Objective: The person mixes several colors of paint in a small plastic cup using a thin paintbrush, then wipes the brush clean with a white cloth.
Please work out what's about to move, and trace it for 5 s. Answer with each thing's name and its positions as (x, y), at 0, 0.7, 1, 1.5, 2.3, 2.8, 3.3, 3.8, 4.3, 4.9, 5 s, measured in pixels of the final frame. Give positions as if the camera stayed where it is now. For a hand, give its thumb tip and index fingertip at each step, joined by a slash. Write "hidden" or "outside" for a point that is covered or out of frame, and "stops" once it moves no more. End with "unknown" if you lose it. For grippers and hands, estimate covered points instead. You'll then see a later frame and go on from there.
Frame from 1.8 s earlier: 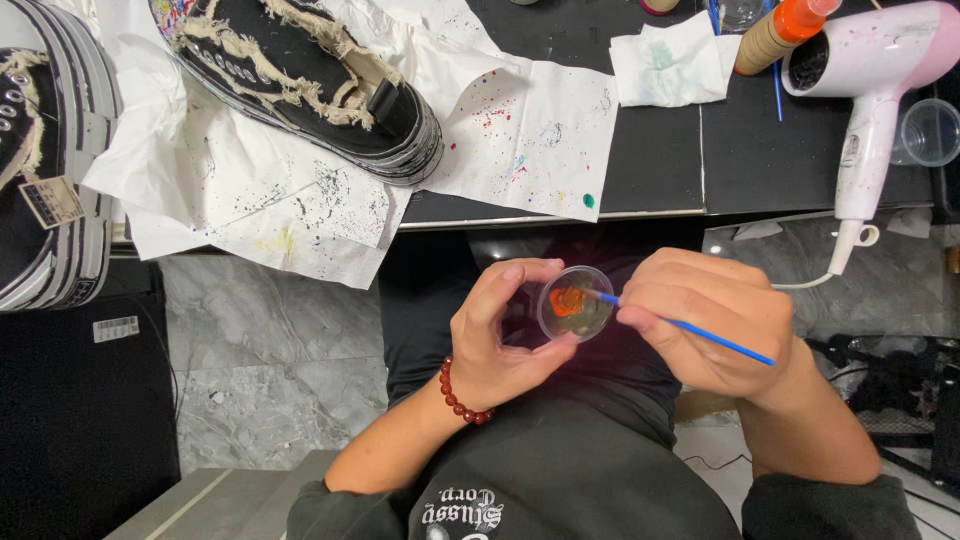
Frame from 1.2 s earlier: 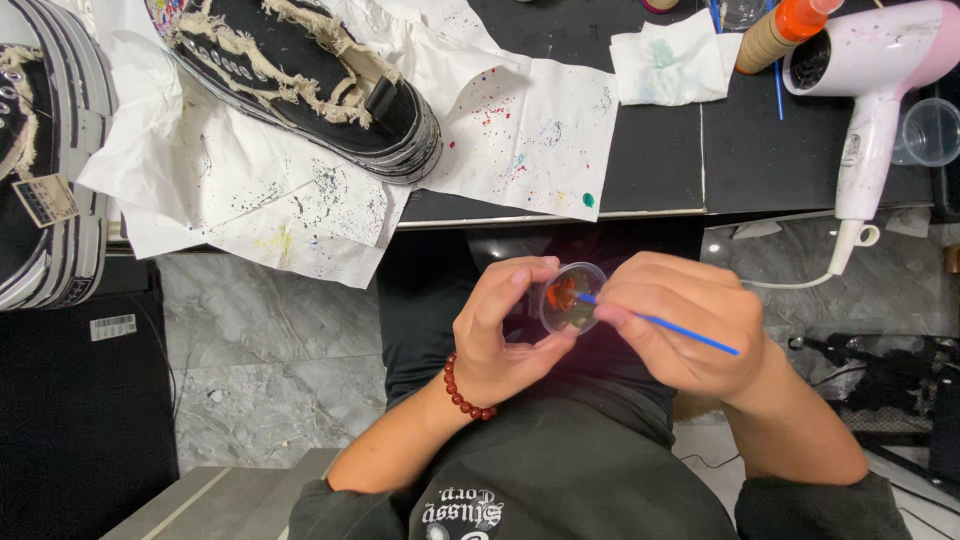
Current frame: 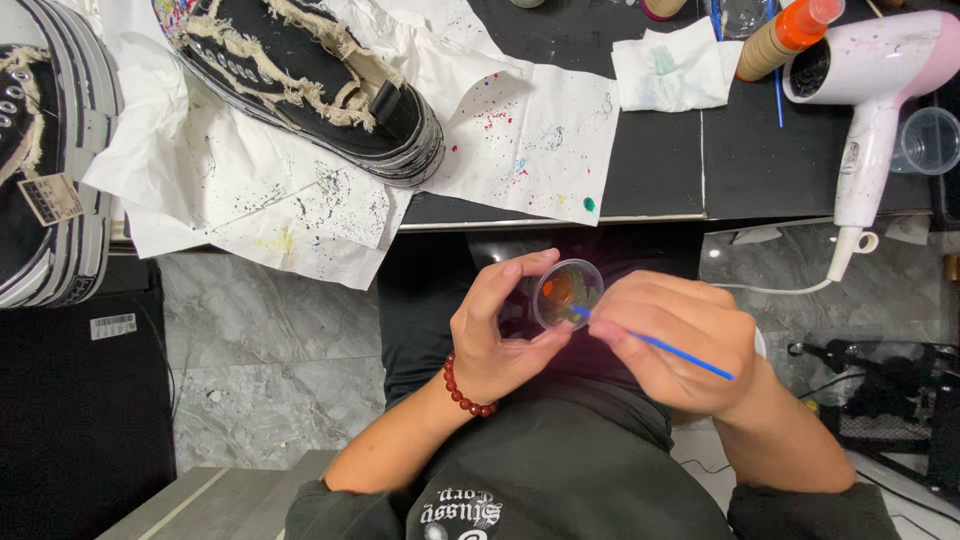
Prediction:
small clear plastic cup of mixed paint: (569, 295) (567, 296) (568, 305) (566, 300) (560, 301) (561, 312) (558, 311) stops
thin blue paintbrush: (651, 342) (648, 307) (636, 340) (651, 318) (660, 320) (657, 317) (651, 341) (668, 332) (659, 364) stops
left hand: (572, 317)/(515, 264) (571, 318)/(518, 270) (575, 321)/(521, 277) (572, 318)/(518, 274) (571, 318)/(514, 272) (567, 337)/(504, 276) (560, 349)/(498, 248) (557, 352)/(496, 242) stops
right hand: (613, 309)/(610, 304) (613, 301)/(612, 301) (600, 315)/(607, 308) (598, 299)/(605, 299) (603, 300)/(608, 303) (601, 304)/(608, 304) (598, 326)/(606, 320) (601, 330)/(609, 320) (596, 348)/(606, 331) stops

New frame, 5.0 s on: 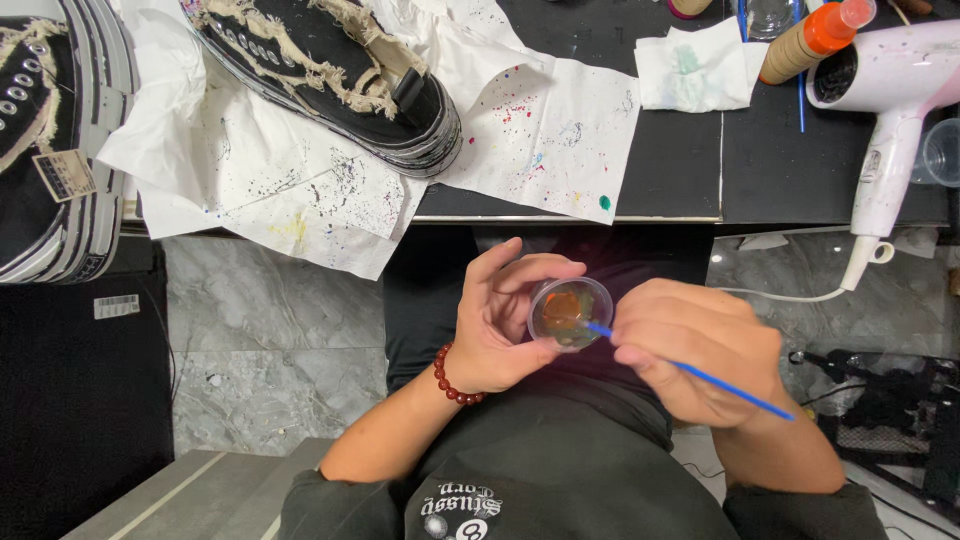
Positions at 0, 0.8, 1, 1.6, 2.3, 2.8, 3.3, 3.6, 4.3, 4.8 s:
small clear plastic cup of mixed paint: (570, 314) (570, 312) (564, 303) (551, 304) (549, 302) (548, 305) (545, 308) (548, 307) stops
thin blue paintbrush: (681, 366) (670, 374) (661, 365) (646, 350) (661, 338) (641, 357) (650, 341) (636, 369) (641, 348) (633, 334)
left hand: (564, 348)/(515, 238) (565, 346)/(522, 246) (570, 332)/(524, 253) (570, 313)/(520, 263) (568, 312)/(525, 260) (574, 309)/(531, 244) stops
right hand: (618, 343)/(627, 328) (605, 356)/(619, 334) (605, 343)/(616, 332) (601, 324)/(607, 321) (605, 318)/(610, 317) (592, 329)/(602, 321) (593, 324)/(601, 322) (589, 332)/(597, 327) (590, 326)/(598, 321) (588, 322)/(594, 318)

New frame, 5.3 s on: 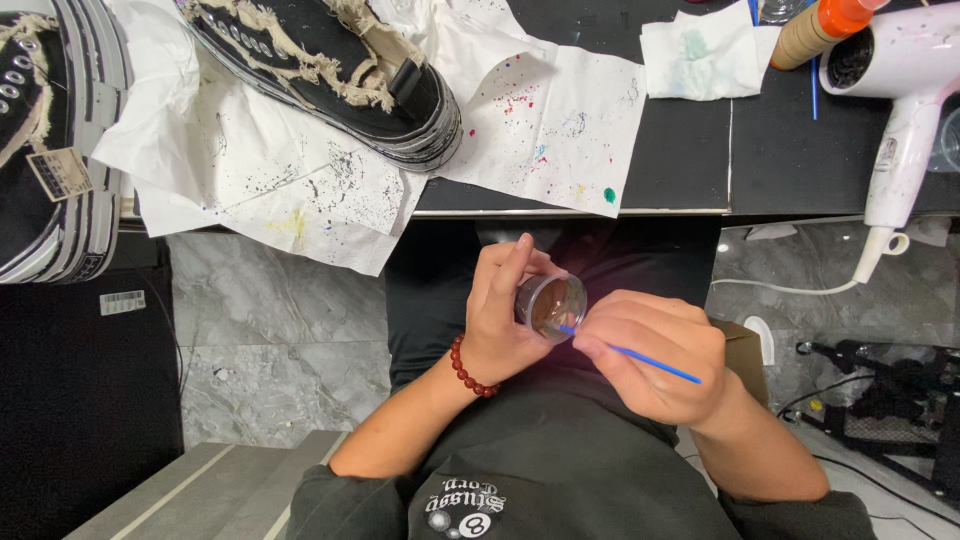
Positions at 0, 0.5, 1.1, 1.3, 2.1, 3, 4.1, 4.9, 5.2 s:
small clear plastic cup of mixed paint: (552, 306) (547, 305) (548, 307) (548, 308) (547, 311) (541, 298) (693, 198) (710, 111) (712, 111)
thin blue paintbrush: (626, 353) (634, 334) (636, 346) (636, 341) (635, 341) (629, 323) outside outside outside
left hand: (579, 306)/(526, 235) (582, 314)/(530, 219) (575, 318)/(569, 258) (575, 317)/(568, 262) (576, 317)/(567, 268) (570, 300)/(549, 256) (663, 230)/(669, 144) (665, 155)/(676, 44) (666, 157)/(685, 39)
right hand: (591, 326)/(596, 322) (586, 315)/(592, 312) (587, 320)/(592, 317) (587, 319)/(594, 316) (584, 322)/(595, 318) (592, 316)/(592, 316) (799, 175)/(765, 185) (767, 27)/(736, 44) (737, 40)/(722, 30)

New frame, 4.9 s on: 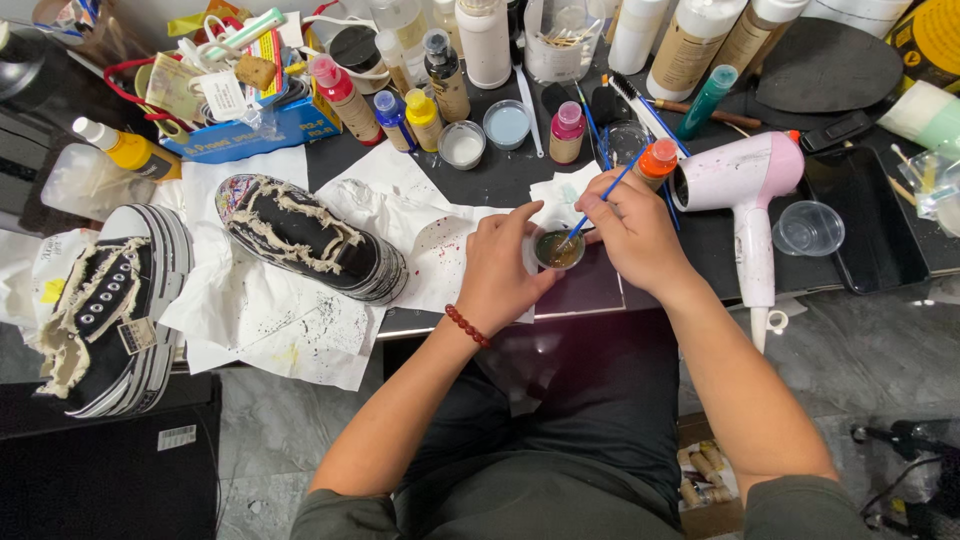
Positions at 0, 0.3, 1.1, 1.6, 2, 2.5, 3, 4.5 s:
thin blue paintbrush: (603, 199) (596, 201) (580, 206) stops
blue paint bottle with flip cap: (394, 121) (394, 121) (394, 121) (395, 108) (360, 104) (526, 334) (601, 327) (622, 216)
left hand: (558, 277)/(540, 206) (559, 278)/(544, 203) (387, 188)/(381, 185) (365, 92)/(392, 79) (347, 88)/(347, 67) (505, 320)/(513, 304) (491, 306)/(510, 291) (479, 330)/(478, 307)
right hand: (582, 194)/(576, 203) (578, 200)/(574, 193) (636, 206)/(634, 201) (669, 227)/(659, 241) (642, 253)/(630, 265) (502, 351)/(516, 288) (575, 345)/(592, 294) (612, 217)/(594, 209)

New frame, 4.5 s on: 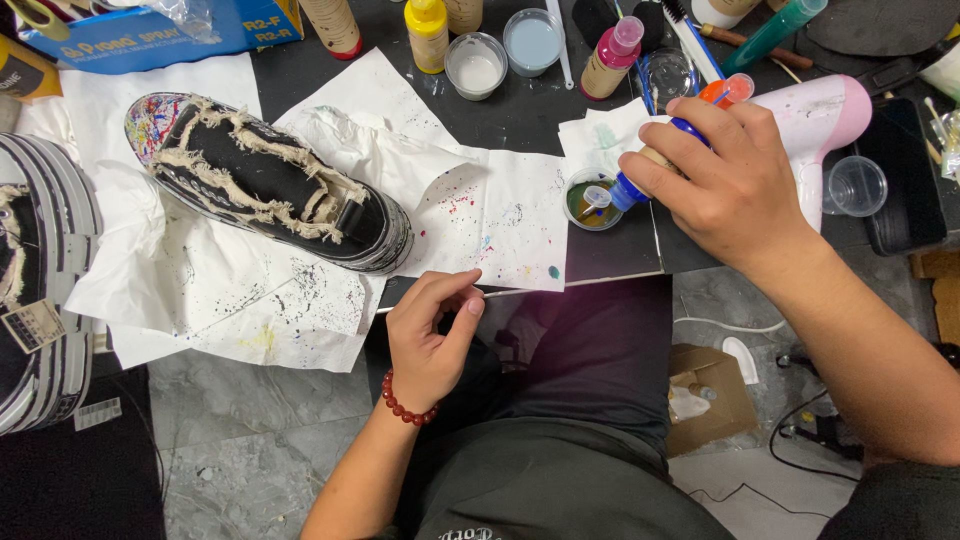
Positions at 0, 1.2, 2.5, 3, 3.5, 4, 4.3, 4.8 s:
blue paint bottle with flip cap: (654, 165) (657, 176) (645, 198) (649, 207) (661, 238) (551, 361) (497, 365) (508, 369)
folded white tissue: (600, 139) (600, 139) (600, 139) (600, 139) (600, 139) (600, 139) (600, 139) (669, 181)
left hand: (479, 300)/(477, 273) (476, 300)/(473, 275) (466, 304)/(465, 279) (468, 305)/(467, 280) (487, 309)/(487, 283) (574, 392)/(558, 321) (527, 382)/(500, 325) (535, 387)/(509, 331)
right hand: (649, 168)/(630, 157) (668, 177)/(649, 161) (654, 208)/(630, 180) (662, 217)/(644, 184) (629, 270)/(651, 210) (537, 381)/(544, 324) (660, 245)/(655, 222) (670, 220)/(677, 204)

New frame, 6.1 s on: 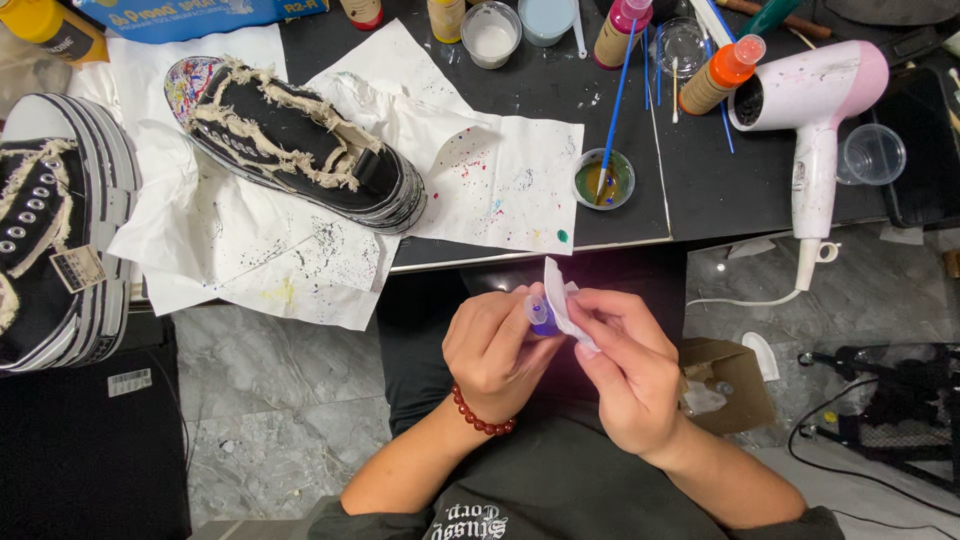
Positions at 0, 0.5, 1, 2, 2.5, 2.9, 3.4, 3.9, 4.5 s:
blue paint bottle with flip cap: (542, 316) (532, 316) (531, 329) (525, 333) (530, 350) (529, 352) (514, 343) (467, 310) outside
folded white tissue: (566, 305) (600, 319) (608, 313) (564, 320) (595, 313) (565, 326) (696, 205) (659, 152) (680, 151)
left hand: (564, 321)/(536, 290) (556, 318)/(520, 278) (567, 337)/(525, 290) (557, 350)/(532, 299) (566, 379)/(535, 312) (567, 379)/(536, 307) (544, 365)/(510, 288) (491, 320)/(463, 269) outside
right hand: (585, 342)/(572, 304) (635, 336)/(603, 299) (639, 319)/(635, 268) (571, 352)/(558, 340) (601, 347)/(594, 332) (581, 358)/(572, 344) (745, 202)/(726, 179) (683, 171)/(672, 155) (687, 170)/(706, 139)

